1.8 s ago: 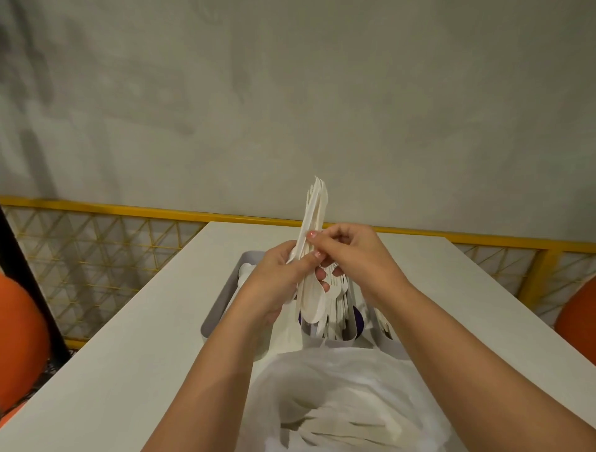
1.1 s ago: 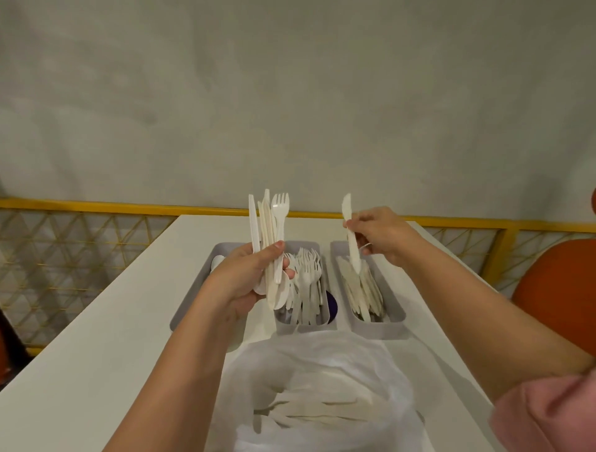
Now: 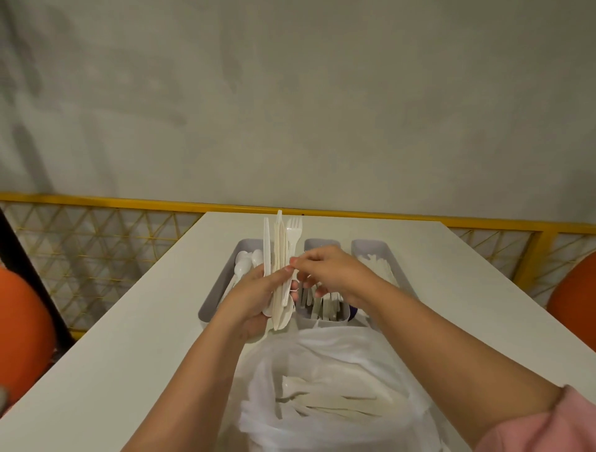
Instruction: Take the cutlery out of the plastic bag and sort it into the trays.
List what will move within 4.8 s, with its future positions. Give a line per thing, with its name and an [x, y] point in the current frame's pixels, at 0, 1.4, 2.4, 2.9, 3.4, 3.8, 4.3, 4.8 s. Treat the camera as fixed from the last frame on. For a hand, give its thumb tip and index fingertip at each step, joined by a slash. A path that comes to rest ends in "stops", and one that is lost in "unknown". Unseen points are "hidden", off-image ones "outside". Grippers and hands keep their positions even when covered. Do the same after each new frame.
bunch of white plastic cutlery, mostly spoons: [276, 272] [262, 266] [272, 272] [269, 269] [277, 276] [274, 274] [262, 266] [283, 271]
white plastic fork: [292, 256] [317, 286] hidden hidden hidden hidden hidden hidden
few white plastic knives: [281, 275] [272, 259] [318, 239] [333, 250] [325, 254] [325, 254] [313, 235] [313, 242]
left hand: [293, 267]/[299, 266] [281, 263]/[283, 262] [289, 274]/[296, 276] [286, 268]/[290, 271] [295, 275]/[302, 276] [289, 273]/[294, 274] [279, 263]/[282, 261] [300, 273]/[304, 270]
right hand: [289, 258]/[287, 267] [298, 224]/[298, 226] [348, 213]/[343, 213] [359, 225]/[350, 226] [352, 230]/[346, 229] [363, 230]/[360, 222] [323, 270]/[317, 269] [305, 258]/[299, 264]

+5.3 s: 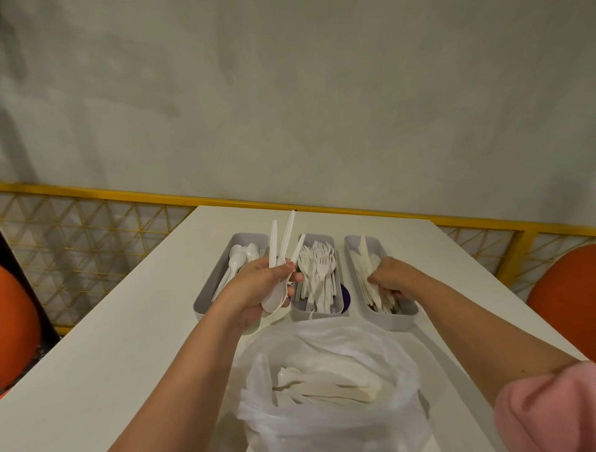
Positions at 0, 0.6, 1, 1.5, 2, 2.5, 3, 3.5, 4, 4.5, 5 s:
white plastic bag: [329, 384] [329, 384] [329, 384] [329, 384] [329, 384] [329, 384] [329, 384] [329, 384] [329, 384] [329, 384] [330, 422]
bunch of white plastic cutlery, mostly spoons: [279, 266] [289, 269] [289, 267] [292, 267] [310, 256] [288, 269] [266, 240] [222, 254] [234, 277] hidden hidden
left hand: [294, 264]/[298, 267] [303, 270]/[307, 271] [314, 268]/[306, 263] [283, 251]/[298, 261] [313, 287]/[316, 274] [288, 282]/[298, 275] [278, 237]/[287, 252] [228, 251]/[226, 262] [227, 264]/[225, 258] [255, 269]/[256, 272] [281, 366]/[288, 328]
right hand: [373, 279]/[377, 283] [278, 233]/[301, 245] [295, 251]/[297, 252] [306, 244]/[300, 243] [316, 232]/[319, 230] [301, 259]/[287, 255] [276, 249]/[266, 240] [279, 275]/[277, 261] [284, 300]/[283, 290] [287, 315]/[285, 318] [329, 448]/[292, 371]

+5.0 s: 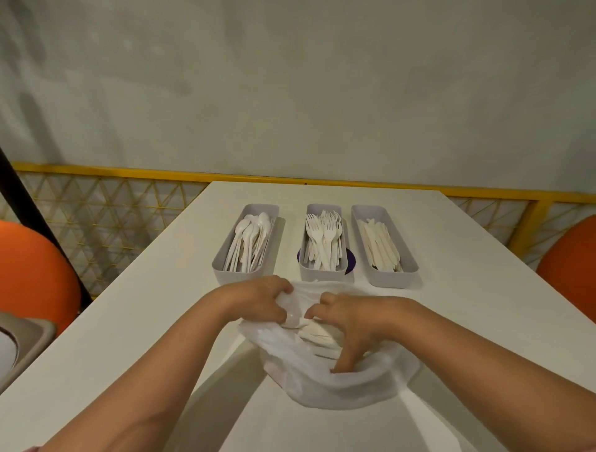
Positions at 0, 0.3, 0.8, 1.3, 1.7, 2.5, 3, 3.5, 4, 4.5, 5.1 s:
white plastic bag: [331, 349] [328, 330] [324, 330] [324, 335] [320, 334] [365, 292] stops
bunch of mixed white plastic cutlery: hidden [319, 317] [312, 304] [312, 307] [322, 275] [334, 252] [355, 241] [415, 220] [414, 216] [405, 226] [375, 226]
white plastic knife: hidden hidden hidden hidden hidden [314, 242] [312, 225] [365, 237] [360, 261] [369, 262] hidden
white plastic spoon: hidden hidden hidden hidden hidden [319, 227] [342, 225] [402, 204] [402, 199] [390, 205] [301, 197]
white plastic fork: hidden hidden hidden hidden hidden [340, 235] [359, 229] [420, 214] [420, 208] [410, 218] [378, 215]
left hand: [290, 313]/[297, 284] [278, 302]/[296, 265] [275, 307]/[289, 270] [268, 304]/[287, 271] [268, 308]/[286, 274] [313, 226]/[310, 243] [312, 214]/[321, 225] [368, 229]/[372, 232] [378, 235]/[373, 234] [391, 199]/[395, 212] [302, 196]/[307, 201]
right hand: [331, 376]/[300, 318] [329, 330]/[311, 302] [325, 317]/[331, 317] [324, 324]/[340, 323] [329, 295]/[335, 297] [315, 243]/[302, 239] [336, 235]/[325, 230] [397, 211]/[391, 212] [397, 206]/[393, 208] [388, 214]/[379, 217] [358, 214]/[351, 211]

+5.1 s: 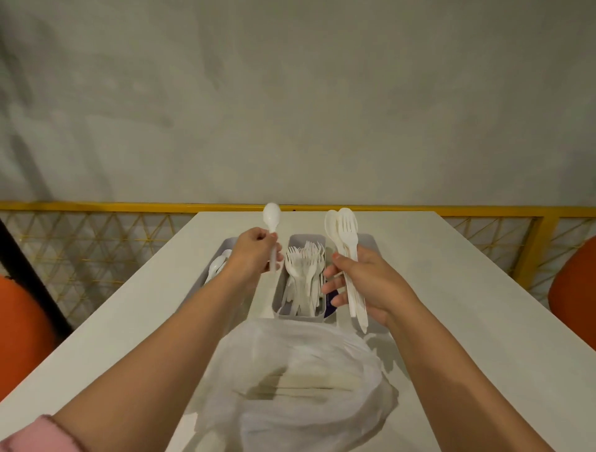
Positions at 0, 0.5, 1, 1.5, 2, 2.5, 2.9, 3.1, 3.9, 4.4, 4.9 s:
bunch of mixed white plastic cutlery: [351, 266] [338, 271] [339, 272] [334, 275] [335, 282] [342, 276] [348, 279] [344, 279] [342, 278] [337, 285] [368, 259]
white plastic spoon: [272, 235] [223, 277] hidden hidden hidden hidden hidden hidden hidden hidden hidden
stacked white plastic spoons: [337, 242] [325, 251] [321, 251] [318, 250] [300, 252] [305, 237] [243, 236] [225, 263] hidden hidden hidden
white plastic fork: [353, 253] [340, 262] [341, 261] [334, 263] [331, 267] [341, 262] [343, 261] [340, 263] [340, 262] [330, 264] [299, 262]
left hand: [273, 233]/[279, 239] [227, 279]/[224, 286] [243, 250]/[246, 265] [315, 225]/[334, 242] [286, 232]/[294, 221] [322, 240]/[334, 248] [251, 233]/[252, 245] [232, 265]/[220, 274] [281, 251]/[278, 258] [341, 248]/[332, 269] [295, 233]/[304, 250]
right hand: [330, 253]/[325, 250] [318, 262]/[311, 261] [316, 258]/[308, 261] [308, 258]/[299, 270] [311, 266]/[301, 275] [317, 252]/[307, 257] [321, 253]/[315, 258] [318, 256]/[316, 261] [316, 260]/[310, 259] [315, 263]/[296, 262] [367, 257]/[350, 256]

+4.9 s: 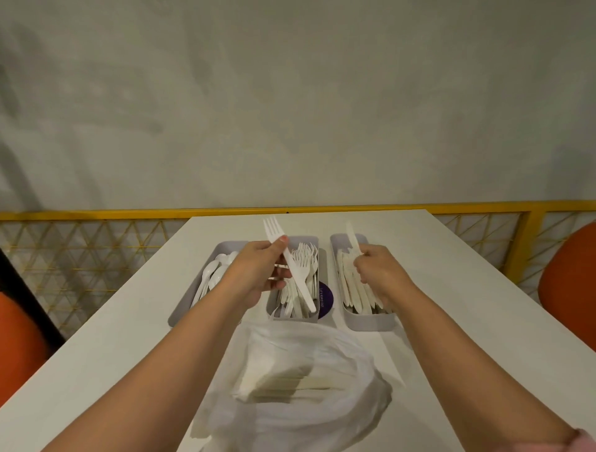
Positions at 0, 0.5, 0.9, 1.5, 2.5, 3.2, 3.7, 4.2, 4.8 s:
white plastic bag: [296, 387] [296, 387] [296, 387] [296, 387] [294, 413] [287, 391] [288, 394] [287, 389] [287, 369]
white plastic fork: [291, 264] [282, 268] [287, 267] [289, 282] hidden hidden hidden hidden hidden
bunch of white plastic knives: hidden hidden hidden hidden hidden [281, 373] [279, 378] [277, 369] [301, 308]
white plastic spoon: hidden hidden hidden hidden hidden [271, 380] [269, 388] [272, 382] [303, 291]
left hand: [286, 236]/[295, 252] [277, 240]/[284, 258] [286, 246]/[284, 263] [265, 289]/[273, 285] [272, 354]/[276, 355] [247, 427]/[272, 349] [242, 427]/[272, 353] [236, 422]/[263, 344] [244, 410]/[277, 357]
right hand: [359, 256]/[342, 257] [339, 263]/[328, 255] [291, 271]/[286, 279] [297, 290]/[295, 287] [287, 407]/[267, 370] [281, 397]/[280, 368] [278, 403]/[286, 380] [299, 376]/[304, 377] [308, 326]/[301, 325]

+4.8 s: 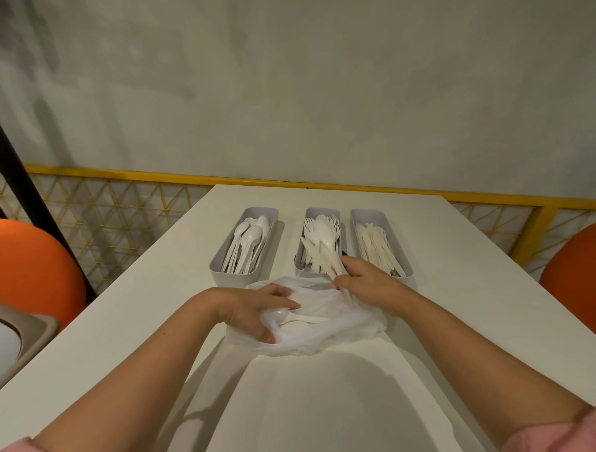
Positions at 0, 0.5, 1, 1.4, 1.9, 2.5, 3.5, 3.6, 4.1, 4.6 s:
bunch of white plastic knives: [328, 264] [358, 243] [335, 243] [327, 249] [266, 222] [232, 197] [255, 206] [260, 211] [268, 210] [263, 217]
white plastic spoon: [331, 250] [368, 212] [350, 210] [354, 217] [335, 224] [259, 226] hidden hidden hidden hidden
white plastic knife: hidden hidden hidden hidden [273, 213] [237, 194] [261, 198] [264, 204] [279, 207] [271, 177]
left hand: [276, 341]/[303, 304] [277, 340]/[302, 303] [333, 249]/[346, 259] [330, 263]/[343, 270] [270, 238]/[281, 240] [242, 210]/[250, 209] [262, 215]/[272, 221] [264, 214]/[275, 222] [262, 218]/[280, 223] [265, 227]/[274, 235]
right hand: [333, 279]/[327, 279] [350, 234]/[341, 227] [328, 231]/[319, 225] [337, 223]/[324, 227] [335, 225]/[323, 231] [258, 234]/[252, 232] [260, 193]/[261, 208] [260, 201]/[263, 211] [278, 204]/[272, 205] [281, 196]/[265, 190]

